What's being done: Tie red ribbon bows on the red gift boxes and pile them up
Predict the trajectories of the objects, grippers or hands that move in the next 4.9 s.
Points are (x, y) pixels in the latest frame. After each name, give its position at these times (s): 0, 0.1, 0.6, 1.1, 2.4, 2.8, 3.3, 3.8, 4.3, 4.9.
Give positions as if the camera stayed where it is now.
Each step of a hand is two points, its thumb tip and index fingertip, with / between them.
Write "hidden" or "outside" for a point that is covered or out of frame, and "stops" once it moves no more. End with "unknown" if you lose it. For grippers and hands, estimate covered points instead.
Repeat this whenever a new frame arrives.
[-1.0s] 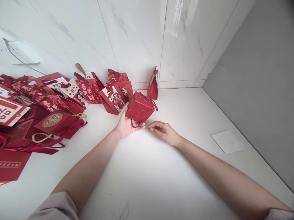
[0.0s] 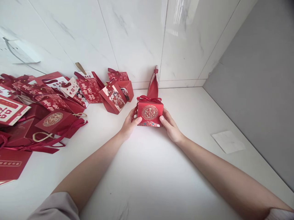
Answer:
red gift box with ribbon bow and gold emblem: (150, 113) (148, 112) (148, 112) (148, 112) (147, 112) (147, 112) (145, 114) (146, 116) (146, 122) (146, 122)
left hand: (141, 118)/(140, 107) (139, 115)/(140, 107) (138, 114)/(141, 107) (138, 114)/(141, 107) (138, 113)/(141, 107) (139, 114)/(141, 109) (125, 110)/(125, 107) (144, 121)/(137, 104) (135, 115)/(138, 108) (131, 118)/(138, 104)
right hand: (161, 116)/(160, 105) (160, 117)/(159, 105) (159, 117)/(159, 105) (159, 117)/(158, 106) (159, 117)/(158, 107) (156, 120)/(160, 105) (168, 112)/(166, 108) (163, 115)/(163, 107) (171, 109)/(164, 109) (164, 114)/(159, 116)

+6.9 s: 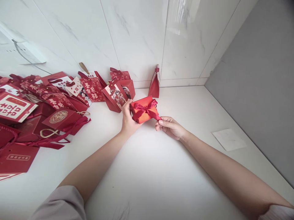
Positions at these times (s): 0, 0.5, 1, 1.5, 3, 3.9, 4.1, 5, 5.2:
red gift box with ribbon bow and gold emblem: (144, 110) (143, 109) (142, 108) (143, 108) (145, 109) (145, 116) (146, 117) (148, 117) (151, 118)
left hand: (147, 119)/(132, 101) (148, 119)/(131, 101) (148, 119)/(130, 101) (148, 120)/(131, 101) (149, 121)/(132, 100) (141, 114)/(141, 107) (142, 115)/(141, 107) (135, 109)/(140, 107) (135, 109)/(141, 107)
right hand: (159, 121)/(156, 124) (161, 116)/(157, 122) (160, 115)/(157, 117) (159, 116)/(156, 118) (158, 117)/(159, 119) (156, 120)/(158, 108) (156, 121)/(159, 105) (158, 121)/(158, 106) (161, 117)/(159, 107)

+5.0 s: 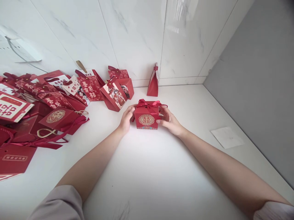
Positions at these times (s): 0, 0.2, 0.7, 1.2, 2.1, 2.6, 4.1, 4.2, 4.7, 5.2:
red gift box with ribbon bow and gold emblem: (147, 116) (150, 117) (150, 113) (150, 112) (149, 112) (150, 109) (151, 126) (151, 129) (151, 132) (152, 134)
left hand: (133, 108)/(139, 106) (134, 108)/(140, 106) (129, 106)/(130, 108) (133, 109)/(132, 115) (134, 110)/(131, 117) (124, 105)/(131, 111) (143, 124)/(143, 118) (140, 123)/(143, 119) (145, 140)/(141, 119) (145, 133)/(143, 120)
right hand: (157, 120)/(157, 105) (160, 116)/(157, 106) (155, 121)/(163, 98) (155, 121)/(163, 98) (155, 121)/(164, 98) (155, 122)/(165, 98) (171, 109)/(163, 114) (175, 107)/(164, 115) (163, 108)/(158, 114) (166, 131)/(172, 129)

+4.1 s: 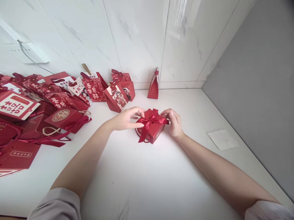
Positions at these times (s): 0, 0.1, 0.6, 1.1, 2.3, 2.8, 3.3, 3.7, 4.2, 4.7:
red gift box with ribbon bow and gold emblem: (151, 126) (151, 130) (151, 132) (152, 134) (154, 148) (153, 143) stops
left hand: (144, 125)/(144, 119) (141, 124)/(144, 120) (146, 139)/(142, 120) (145, 133)/(144, 121) (149, 136)/(143, 140) (154, 131)/(143, 138) (158, 135)/(138, 132) (159, 137)/(138, 131) (158, 137)/(139, 133) (156, 141)/(139, 135)
right hand: (171, 111)/(162, 116) (174, 110)/(164, 117) (162, 110)/(158, 116) (165, 131)/(170, 130) (161, 129)/(165, 137) (160, 132)/(163, 137) (162, 130)/(162, 134) (171, 132)/(174, 134) (171, 145)/(180, 146) (169, 146)/(171, 146)

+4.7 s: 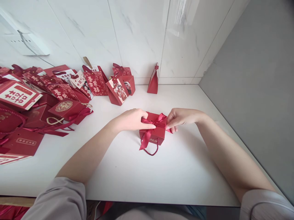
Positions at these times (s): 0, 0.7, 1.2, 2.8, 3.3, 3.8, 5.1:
red gift box with ribbon bow and gold emblem: (153, 128) (148, 119) (148, 119) (147, 118) (147, 117) (139, 126) (144, 132)
left hand: (155, 128)/(139, 123) (143, 114)/(144, 101) (135, 118)/(129, 120) (139, 131)/(152, 106) (140, 118)/(150, 99) (127, 118)/(131, 114) (132, 130)/(132, 125)
right hand: (167, 130)/(169, 133) (151, 130)/(151, 104) (151, 132)/(154, 101) (153, 128)/(149, 114) (154, 121)/(152, 106) (156, 118)/(151, 113) (156, 110)/(152, 115)

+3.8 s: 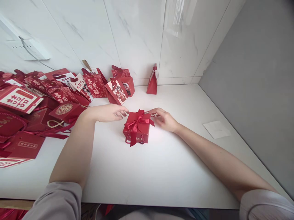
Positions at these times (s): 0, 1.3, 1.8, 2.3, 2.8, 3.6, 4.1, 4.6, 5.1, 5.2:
red gift box with ribbon bow and gold emblem: (138, 127) (143, 134) (143, 134) (144, 132) (146, 132) (148, 129) (147, 129) (147, 129) (149, 129) (148, 125)
left hand: (126, 119)/(130, 115) (131, 132)/(131, 127) (132, 131)/(130, 128) (142, 121)/(135, 124) (142, 123)/(135, 125) (142, 124)/(137, 128) unknown
right hand: (156, 119)/(150, 114) (154, 111)/(151, 116) (150, 119)/(154, 125) (151, 118)/(155, 126) (151, 114)/(158, 126) (151, 114)/(151, 125) (152, 112)/(153, 125) (153, 109)/(157, 123) (156, 106)/(158, 121) (158, 104)/(158, 118)

